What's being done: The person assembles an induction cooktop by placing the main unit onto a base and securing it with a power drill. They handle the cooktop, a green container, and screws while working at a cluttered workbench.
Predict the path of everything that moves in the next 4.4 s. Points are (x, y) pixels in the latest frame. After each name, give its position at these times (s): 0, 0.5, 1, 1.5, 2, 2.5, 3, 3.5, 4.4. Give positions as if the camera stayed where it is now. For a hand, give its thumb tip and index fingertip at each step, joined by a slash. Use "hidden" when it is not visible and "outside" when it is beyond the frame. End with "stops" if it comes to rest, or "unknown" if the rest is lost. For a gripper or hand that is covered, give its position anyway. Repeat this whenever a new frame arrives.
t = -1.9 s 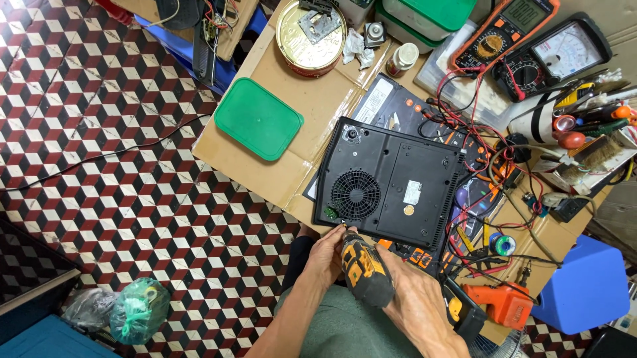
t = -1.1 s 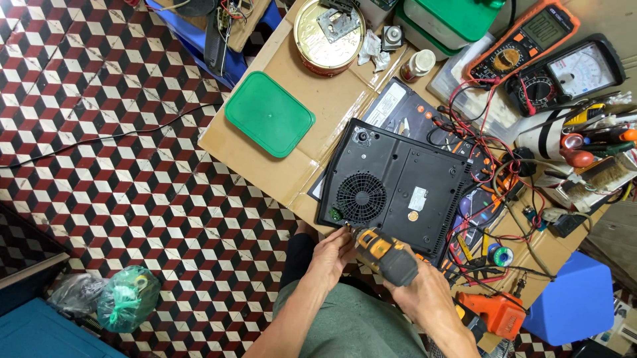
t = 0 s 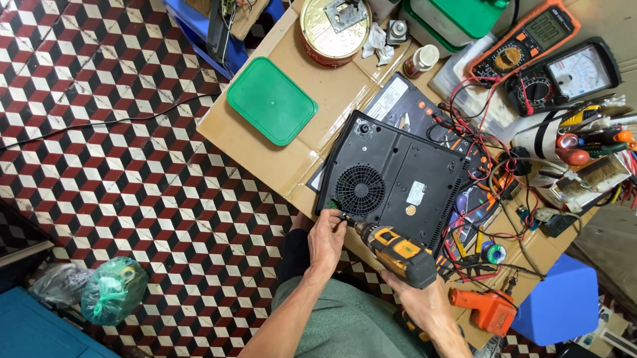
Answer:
yellow and black cordless drill: (400, 255) (422, 272) (424, 289) (435, 306) (442, 305) (416, 268) (405, 261) (402, 273) (388, 287)
left hand: (344, 223)/(337, 214) (348, 226)/(348, 213) (345, 219)/(347, 216) (352, 213)/(349, 211) (358, 216)/(352, 213) (328, 160)/(328, 159) (330, 159)/(328, 156) (337, 157)/(335, 156) (340, 157)/(339, 153)
right hand: (383, 274)/(386, 258) (407, 291)/(408, 276) (406, 304)/(411, 286) (416, 323)/(422, 305) (420, 319)/(427, 299) (395, 281)/(399, 261) (381, 267)/(389, 251) (380, 279)/(389, 265) (368, 294)/(378, 286)

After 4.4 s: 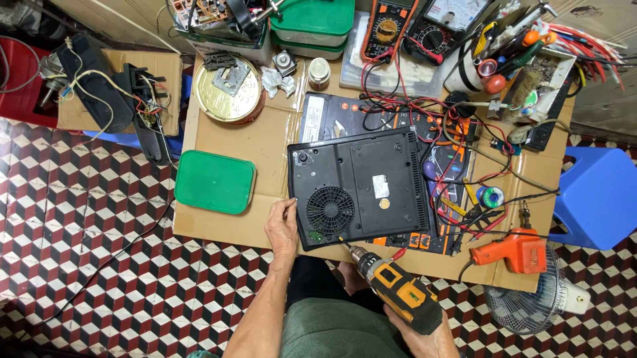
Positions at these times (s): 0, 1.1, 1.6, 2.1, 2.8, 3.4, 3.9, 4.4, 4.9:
yellow and black cordless drill: (402, 292) hidden (457, 283) (471, 230) (465, 159) (453, 138) (454, 127) (451, 129) (443, 131)
small metal screw: (295, 200) (364, 206) (384, 203) hidden hidden hidden hidden hidden hidden
left hand: (294, 204)/(292, 201) (357, 203)/(362, 200) (377, 202)/(377, 197) (374, 190)/(370, 180) (385, 190)/(384, 150) stops

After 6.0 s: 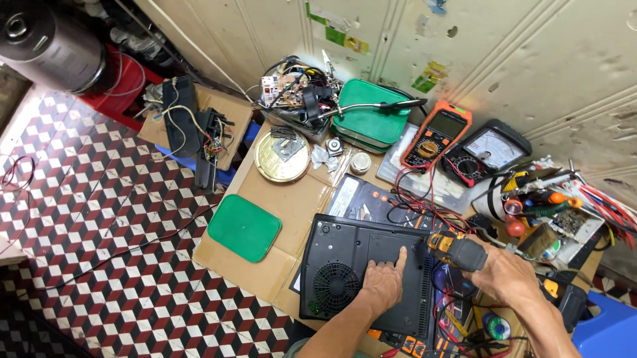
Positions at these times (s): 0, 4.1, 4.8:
yellow and black cordless drill: (462, 254) hidden outside
small metal screw: hidden (314, 283) (306, 305)
left hand: (396, 288)/(401, 247) (303, 284)/(311, 276) (299, 297)/(305, 303)

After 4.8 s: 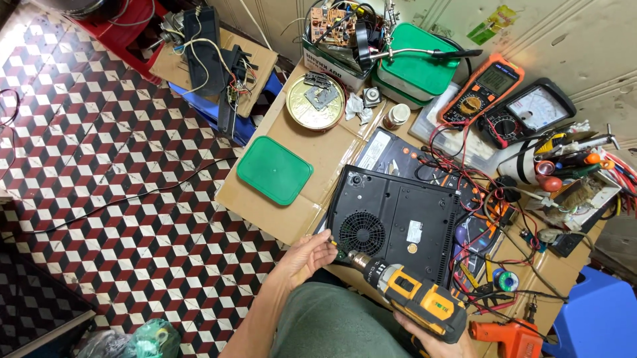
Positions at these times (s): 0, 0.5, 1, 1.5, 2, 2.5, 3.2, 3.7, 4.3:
yellow and black cordless drill: (418, 298) (376, 305) (356, 285) (352, 265) (363, 232) (354, 239) (352, 236) (348, 237) (353, 238)
left hand: (325, 231)/(329, 238) (332, 225)/(339, 229) (332, 221)/(340, 226) (330, 222)/(332, 215) (324, 224)/(327, 215) (334, 233)/(326, 226) stops
right hand: (403, 322)/(399, 302) (377, 315)/(384, 273) (363, 303)/(368, 248) (361, 282)/(364, 237) (363, 256)/(365, 227) (355, 258)/(357, 227) (353, 254)/(355, 229) (349, 254)/(350, 224) (354, 255)/(352, 221)

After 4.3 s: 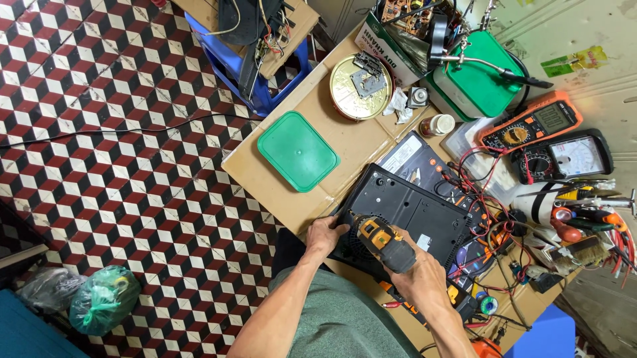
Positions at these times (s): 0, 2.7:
yellow and black cordless drill: (386, 246) (386, 265)
left hand: (348, 227)/(340, 217) (371, 83)/(361, 52)
right hand: (383, 262)/(389, 227) (388, 279)/(381, 266)

